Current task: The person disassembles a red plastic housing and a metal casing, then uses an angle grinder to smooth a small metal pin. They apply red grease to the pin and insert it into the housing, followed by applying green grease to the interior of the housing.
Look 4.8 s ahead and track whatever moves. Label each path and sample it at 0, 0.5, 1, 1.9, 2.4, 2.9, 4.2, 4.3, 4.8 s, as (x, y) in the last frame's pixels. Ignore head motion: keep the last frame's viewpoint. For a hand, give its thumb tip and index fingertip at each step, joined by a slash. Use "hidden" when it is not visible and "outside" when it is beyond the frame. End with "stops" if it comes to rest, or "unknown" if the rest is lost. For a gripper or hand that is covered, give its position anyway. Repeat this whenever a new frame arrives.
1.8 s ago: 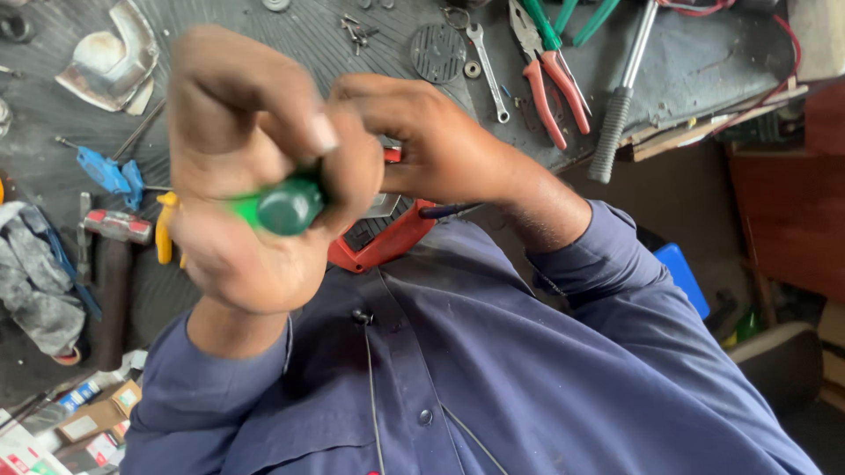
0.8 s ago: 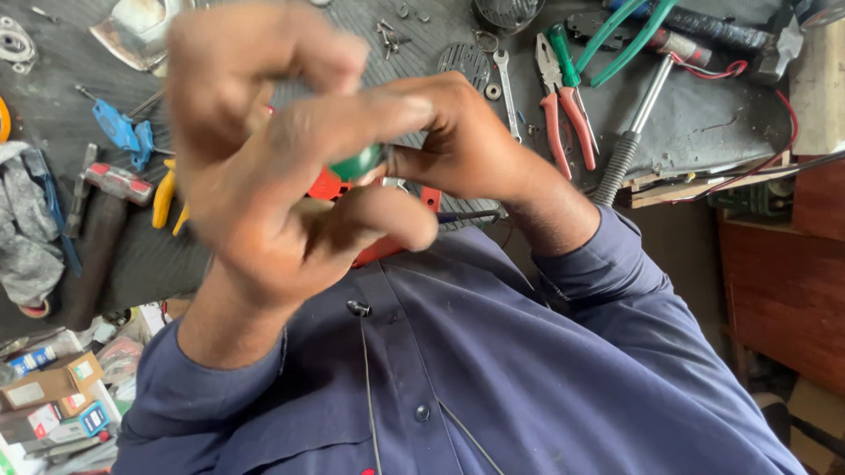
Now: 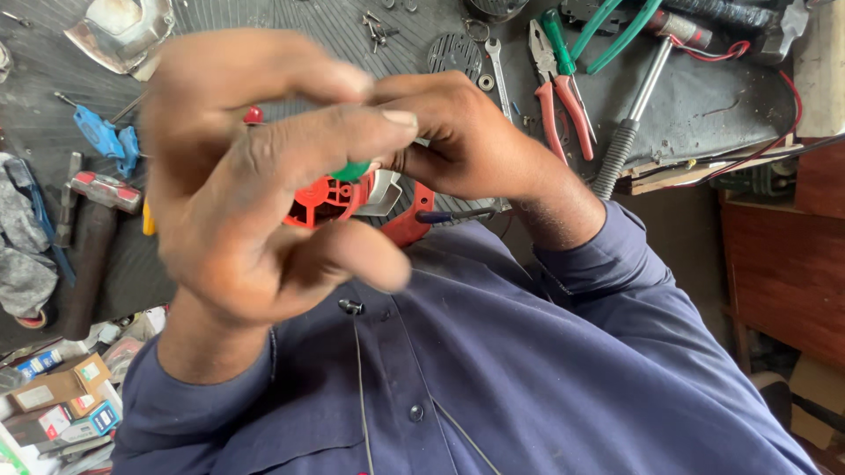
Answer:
green-handled screwdriver: (350, 170) (317, 164) (345, 157) hidden hidden hidden hidden hidden hidden
red plastic power tool housing: (350, 201) (354, 211) (371, 239) (383, 232) (377, 229) (375, 224) (402, 198) (389, 204) (412, 215)
left hand: (430, 210)/(394, 116) (307, 172)/(341, 173) (356, 191)/(369, 205) (329, 200)/(345, 205) (317, 190)/(338, 201) (323, 176)/(349, 188) (326, 203)/(324, 216) (300, 201)/(298, 209) (279, 235)/(315, 235)
right hand: (367, 166)/(363, 142) (346, 165)/(356, 137) (363, 174)/(358, 143) (360, 173)/(355, 150) (355, 172)/(351, 149) (352, 169)/(354, 152) (357, 167)/(365, 141) (358, 166)/(362, 134) (356, 182)/(352, 134)

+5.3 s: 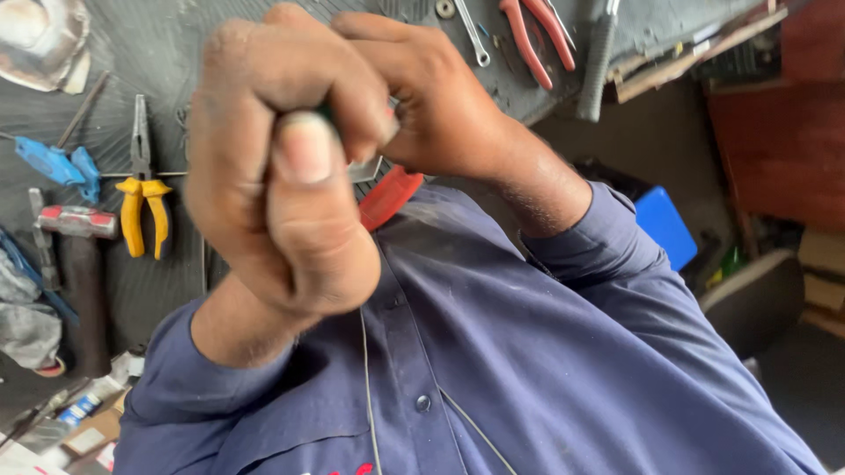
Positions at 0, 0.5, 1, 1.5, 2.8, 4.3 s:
green-handled screwdriver: hidden hidden (352, 101) (227, 144) (85, 164) (191, 151)
red plastic power tool housing: (383, 189) (364, 171) (362, 153) (368, 160) (279, 239) (259, 250)
left hand: (336, 82)/(373, 120) (328, 153)/(284, 175) (268, 141)/(237, 142) (294, 209)/(263, 180) (194, 205)/(100, 175) (204, 181)/(114, 150)
right hand: (329, 126)/(318, 85) (357, 120)/(372, 106) (410, 114)/(415, 107) (374, 165)/(435, 95) (305, 154)/(321, 161) (269, 166)/(310, 161)

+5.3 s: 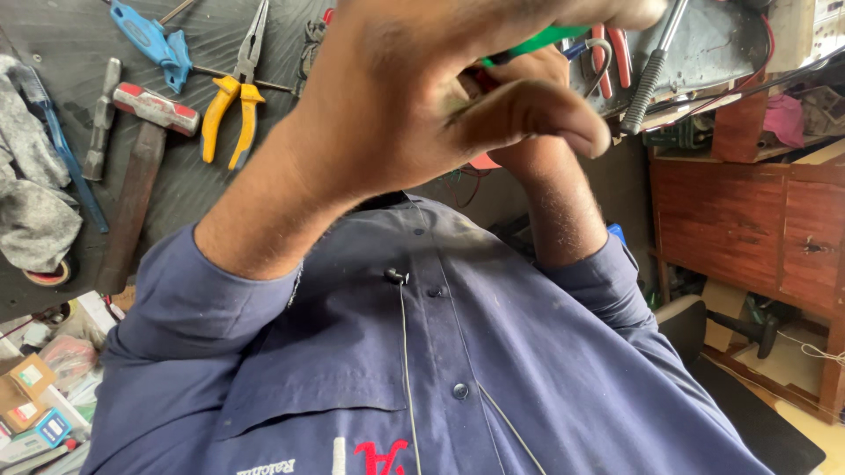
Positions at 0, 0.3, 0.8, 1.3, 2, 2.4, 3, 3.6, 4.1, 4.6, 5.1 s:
green-handled screwdriver: (528, 46) (513, 43) (495, 40) (509, 38) (521, 28) (526, 30) (522, 30) (533, 24) (527, 26) outside hidden
red plastic power tool housing: (483, 160) (479, 148) (468, 143) (472, 140) (465, 136) (466, 137) (475, 130) (471, 120) (465, 130) (481, 152) (398, 59)
left hand: (543, 121)/(579, 29) (504, 71)/(553, 8) (502, 89)/(469, 45) (500, 90)/(483, 27) (494, 67)/(468, 19) (503, 79)/(486, 30) (496, 90)/(477, 48) (493, 61)/(502, 27) (487, 75)/(486, 44) (527, 43)/outside (565, 37)/(557, 64)
right hand: (462, 75)/(464, 61) (463, 58)/(473, 56) (456, 72)/(466, 63) (458, 76)/(471, 68) (457, 67)/(464, 52) (459, 71)/(465, 65) (459, 69)/(468, 50) (446, 72)/(457, 39) (455, 69)/(458, 48) (455, 66)/(474, 49) (517, 44)/(495, 35)

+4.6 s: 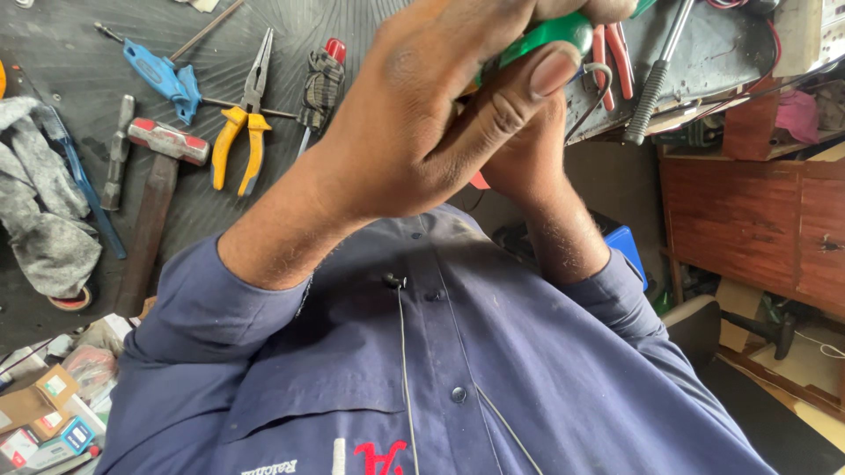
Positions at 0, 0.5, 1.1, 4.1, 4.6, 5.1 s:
red plastic power tool housing: (481, 179) (392, 113) (400, 110) (485, 117) stops
left hand: (515, 101)/(549, 37) (550, 101)/(545, 119) (566, 96)/(557, 115) (343, 155)/(343, 145) (391, 165)/(386, 152) (411, 169)/(406, 146)
right hand: (453, 96)/(471, 79) (509, 89)/(488, 81) (509, 87)/(498, 60) unknown

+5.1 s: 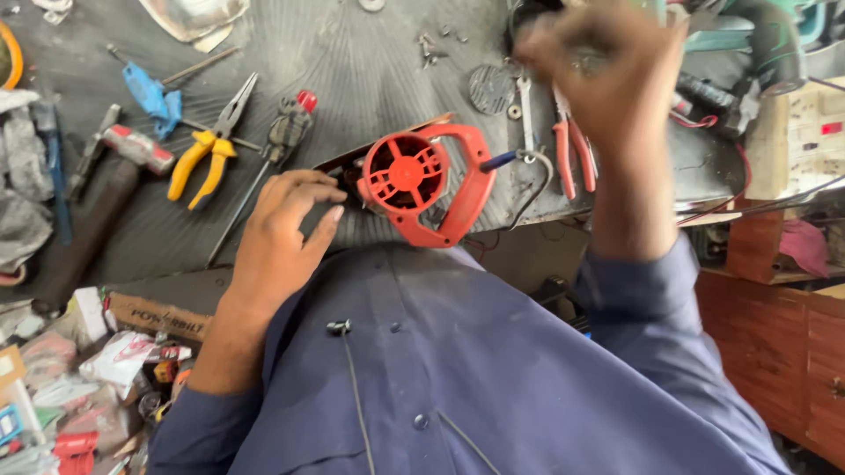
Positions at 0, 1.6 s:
left hand: (340, 213)/(337, 191) (306, 179)/(309, 164)

